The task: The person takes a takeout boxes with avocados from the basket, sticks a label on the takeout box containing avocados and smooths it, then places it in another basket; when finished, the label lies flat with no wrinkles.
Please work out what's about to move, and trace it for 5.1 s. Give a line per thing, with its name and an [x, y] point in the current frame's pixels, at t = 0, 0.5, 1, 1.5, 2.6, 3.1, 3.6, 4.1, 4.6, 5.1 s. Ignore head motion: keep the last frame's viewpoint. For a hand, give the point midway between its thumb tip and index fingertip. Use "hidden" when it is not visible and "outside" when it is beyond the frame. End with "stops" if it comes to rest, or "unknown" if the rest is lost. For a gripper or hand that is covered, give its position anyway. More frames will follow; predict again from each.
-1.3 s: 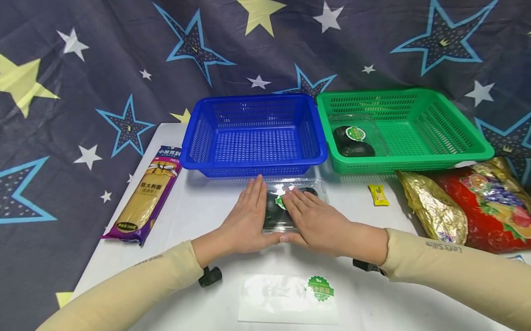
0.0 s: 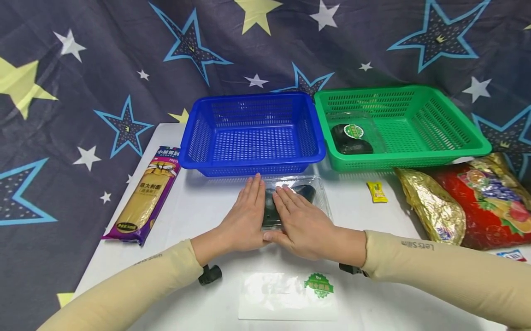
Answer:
clear plastic box of avocados with green label: [293, 202] [292, 202] [292, 203] [293, 205] [290, 204] [293, 211] [294, 213] [298, 212] stops
right hand: [277, 215] [285, 215] [304, 214] [310, 214] [327, 191] [322, 187] [330, 195] [327, 194] [327, 196] [330, 200]

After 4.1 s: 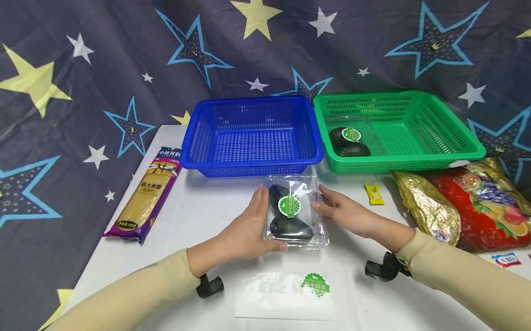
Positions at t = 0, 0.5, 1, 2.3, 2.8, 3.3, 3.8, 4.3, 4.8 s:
clear plastic box of avocados with green label: [295, 211] [298, 210] [296, 209] [384, 189] [398, 165] [409, 146] [420, 129] [415, 132] [412, 135]
left hand: [284, 218] [287, 218] [286, 218] [331, 166] [351, 168] unknown
right hand: [324, 194] [324, 197] [327, 201] [427, 184] unknown

